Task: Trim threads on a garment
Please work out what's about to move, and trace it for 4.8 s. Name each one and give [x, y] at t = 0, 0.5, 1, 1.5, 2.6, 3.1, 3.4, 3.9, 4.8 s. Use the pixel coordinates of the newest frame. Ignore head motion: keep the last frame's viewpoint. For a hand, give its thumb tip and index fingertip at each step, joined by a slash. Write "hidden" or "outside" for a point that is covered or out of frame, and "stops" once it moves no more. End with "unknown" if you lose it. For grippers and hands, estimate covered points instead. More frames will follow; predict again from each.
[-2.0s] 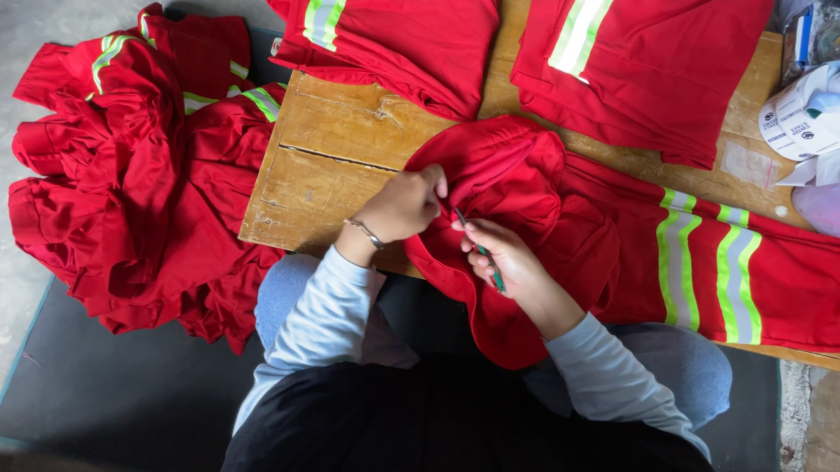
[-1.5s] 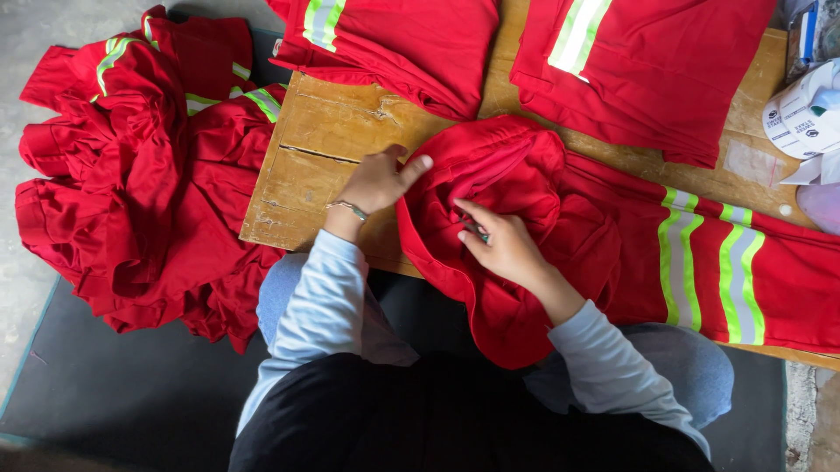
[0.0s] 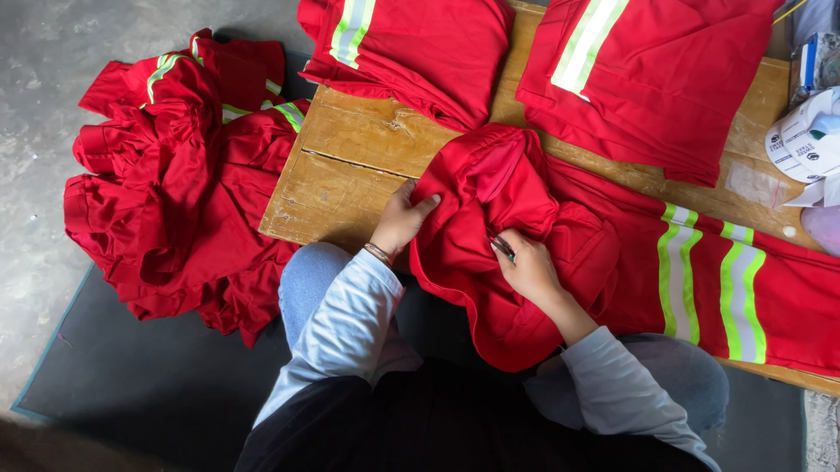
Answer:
red trousers with reflective stripes: [577, 246] [581, 249] [574, 246] [568, 243] [564, 244] [563, 240] stops
green-handled thread snips: [503, 246] [615, 223] [597, 228] [590, 225] [575, 224] [573, 223] [571, 223] [568, 225] [559, 225]
left hand: [446, 197]/[438, 184] [435, 194]/[405, 147] [354, 156]/[319, 110] [301, 173]/[245, 134] [289, 177]/[229, 159] [242, 185]/[168, 195] [240, 186]/[160, 191] [270, 183]/[197, 172] [322, 164]/[268, 116]
right hand: [495, 249]/[495, 241] [604, 213]/[602, 216] [586, 213]/[589, 220] [581, 214]/[584, 217] [565, 220]/[572, 219] [562, 219]/[569, 219] [560, 220]/[567, 220] [558, 223]/[564, 222] [552, 226]/[557, 221]

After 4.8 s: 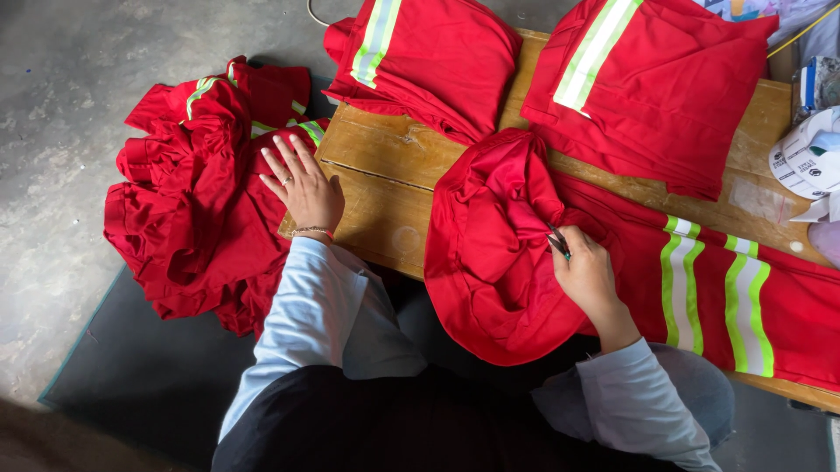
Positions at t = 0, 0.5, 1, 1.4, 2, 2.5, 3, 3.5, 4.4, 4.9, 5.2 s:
red trousers with reflective stripes: [558, 260] [558, 259] [557, 260] [563, 266] [565, 265] [576, 251] [577, 255] [573, 255] [571, 252] [569, 247] [574, 254]
green-handled thread snips: [559, 243] [557, 243] [555, 244] [568, 246] [581, 247] [541, 260] [523, 261] [571, 237] [599, 239] [588, 259] [489, 347]
left hand: [337, 181]/[291, 136] [289, 169]/[252, 118] [402, 196]/[374, 157] [442, 214]/[430, 207] [451, 220]/[451, 222] [453, 224]/[452, 224] [450, 222]/[449, 219] [440, 199]/[443, 199] [462, 245]/[462, 233] [435, 205]/[424, 198] [426, 209]/[424, 203]
right hand: [553, 243]/[558, 238] [550, 244]/[555, 239] [549, 247]/[555, 240] [560, 247]/[566, 241] [565, 236]/[577, 233] [517, 268]/[510, 248] [502, 266]/[515, 249] [552, 229]/[556, 235] [583, 221]/[587, 227] [559, 247]/[563, 232] [503, 351]/[490, 332]

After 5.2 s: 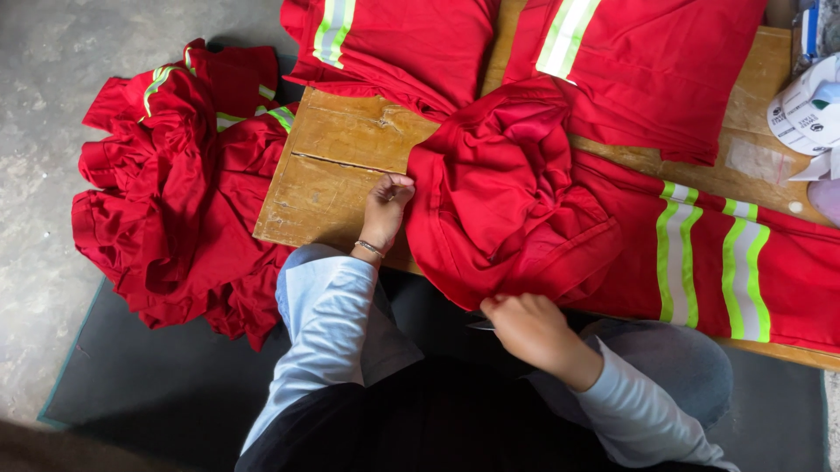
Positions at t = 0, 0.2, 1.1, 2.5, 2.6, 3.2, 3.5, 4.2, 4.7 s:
green-handled thread snips: [488, 325] [486, 332] [514, 249] [513, 281] [513, 280] [512, 281] [511, 280] [501, 311] [501, 312]
left hand: [413, 187]/[411, 181] [407, 195]/[413, 191] [478, 269]/[490, 259] [437, 232]/[421, 240] [437, 235]/[425, 230] [420, 238]/[382, 196] [422, 238]/[395, 200] [428, 236]/[416, 212] [429, 235]/[421, 219]
right hand: [503, 329]/[489, 310] [498, 334]/[492, 321] [508, 254]/[511, 256] [501, 297]/[505, 289] [501, 297]/[505, 289] [502, 296]/[503, 285] [502, 296]/[501, 283] [499, 326]/[502, 317] [500, 324]/[500, 319]

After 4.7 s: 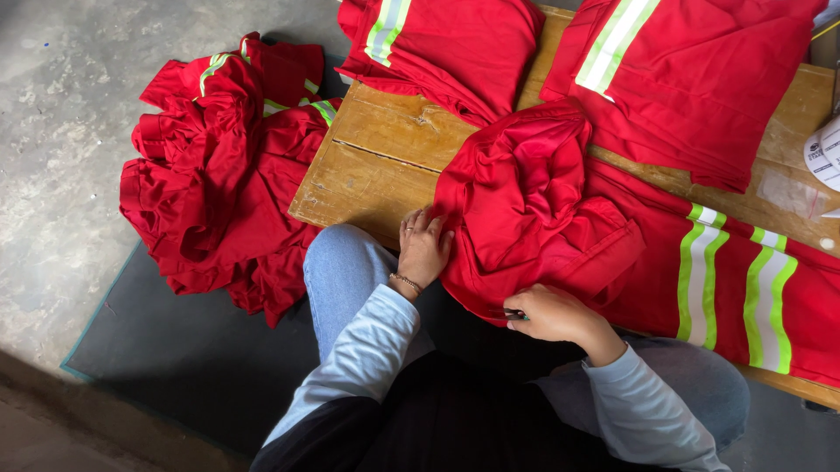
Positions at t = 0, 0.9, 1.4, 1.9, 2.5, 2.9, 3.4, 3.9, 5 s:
red trousers with reflective stripes: [593, 239] [604, 247] [600, 246] [604, 249] [617, 248] [617, 248] [616, 251] [612, 241] [643, 261]
green-handled thread snips: [514, 313] [697, 237] [688, 223] [686, 224] [547, 276] [546, 262] [547, 266] [612, 276] [571, 287]
left hand: [452, 234]/[445, 219] [474, 224]/[459, 239] [462, 211]/[438, 228] [496, 231]/[484, 224] [518, 249]/[519, 243] [527, 259]/[530, 253] [529, 261]/[531, 256] [512, 261]/[497, 251] [528, 273]/[521, 269]
right hand: [513, 324]/[512, 320] [668, 214]/[685, 251] [667, 207]/[696, 239] [665, 215]/[695, 244] [538, 279]/[547, 247] [531, 273]/[540, 259] [534, 270]/[536, 264] [580, 256]/[586, 262] [542, 283]/[549, 256]

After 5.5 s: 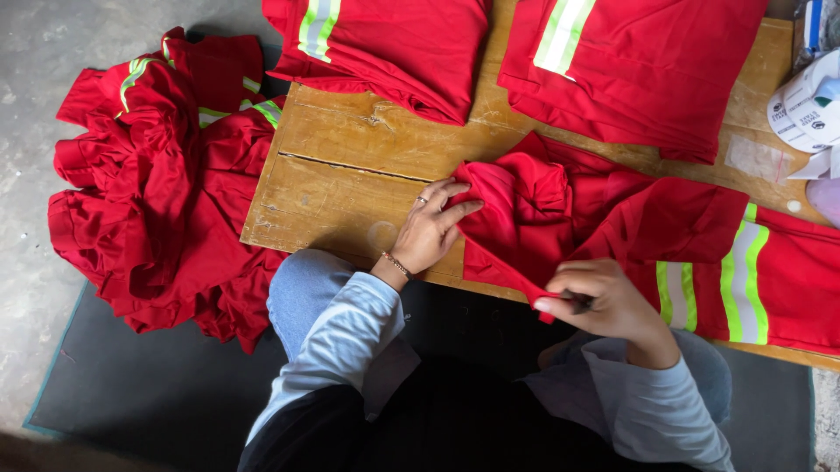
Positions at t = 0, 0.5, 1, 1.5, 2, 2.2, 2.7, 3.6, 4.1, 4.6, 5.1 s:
red trousers with reflective stripes: [604, 229] [601, 241] [610, 236] [607, 239] [604, 240] [600, 239] [594, 246] [613, 227] [624, 236] [642, 237] [657, 239]
green-handled thread snips: [576, 302] [679, 237] [710, 222] [691, 192] [688, 190] [679, 211] [610, 211] [578, 236] [717, 216] [721, 206] [720, 195]
left hand: [466, 220]/[481, 205] [467, 238]/[463, 235] [458, 204]/[468, 201] [442, 189]/[455, 186] [437, 182]/[460, 198] [441, 186]/[461, 199] [501, 250]/[518, 223] [479, 200]/[479, 212] [452, 179]/[454, 179] [461, 203]/[471, 197] [551, 269]/[548, 237]
right hand: [536, 302]/[548, 308] [643, 208]/[655, 238] [686, 183]/[691, 216] [670, 173]/[687, 202] [670, 175]/[687, 202] [657, 177]/[672, 197] [578, 206]/[587, 207] [560, 231]/[568, 236] [693, 198]/[700, 205] [696, 185]/[699, 197] [687, 179]/[693, 185]

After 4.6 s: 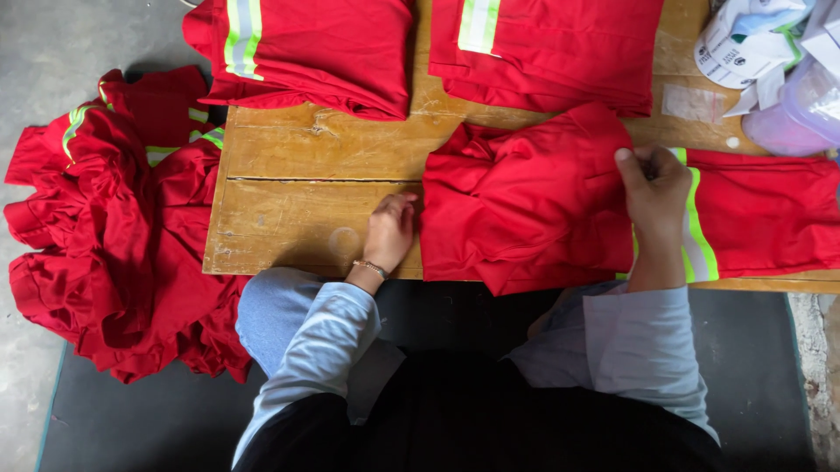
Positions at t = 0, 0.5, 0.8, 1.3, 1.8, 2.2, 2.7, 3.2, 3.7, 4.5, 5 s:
red trousers with reflective stripes: [584, 210] [594, 211] [591, 208] [589, 205] [536, 200] [539, 200] [522, 197] [531, 198] [525, 196] [477, 190] [463, 191]
green-handled thread snips: [650, 168] [646, 158] [645, 152] [650, 153] [662, 160] [629, 158] [601, 153] [584, 161] [587, 156] [470, 211] hidden
left hand: [406, 207]/[416, 198] [499, 257]/[490, 227] [485, 265]/[474, 228] [509, 211]/[512, 203] [284, 184]/[257, 181] [299, 122]/[280, 128] [281, 160]/[256, 112] [373, 168]/[330, 132] [310, 187]/[282, 182] [231, 143]/[224, 151] [140, 149]/[131, 162]
right hand: [623, 151]/[629, 162] [612, 147]/[621, 152] [616, 139]/[621, 145] [625, 143]/[631, 142] [636, 146]/[643, 150] [608, 146]/[619, 159] [567, 155]/[583, 139] [559, 164]/[575, 143] [555, 132]/[576, 149] [458, 219]/[450, 195] [549, 193]/[584, 191]

